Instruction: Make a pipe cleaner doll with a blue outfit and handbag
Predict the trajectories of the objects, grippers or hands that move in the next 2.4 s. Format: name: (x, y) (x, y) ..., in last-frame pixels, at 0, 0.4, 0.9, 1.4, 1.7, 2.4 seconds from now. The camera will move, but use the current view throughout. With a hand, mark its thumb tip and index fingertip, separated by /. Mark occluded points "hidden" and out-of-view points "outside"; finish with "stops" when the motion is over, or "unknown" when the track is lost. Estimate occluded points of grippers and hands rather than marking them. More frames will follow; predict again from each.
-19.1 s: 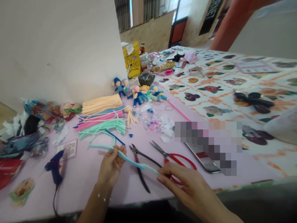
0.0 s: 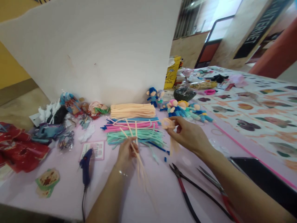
single peach pipe cleaner: (138, 157) (137, 155) (137, 149) (157, 152) (158, 149) (170, 140)
left hand: (132, 135)/(136, 138) (131, 140)/(131, 135) (133, 137)/(131, 135) (111, 130)/(123, 136) (124, 132)/(129, 148) (141, 140)/(144, 143)
right hand: (168, 128)/(167, 121) (166, 126)/(169, 123) (137, 150)/(144, 157) (150, 146)/(154, 153) (154, 148)/(158, 154) (172, 143)/(170, 146)

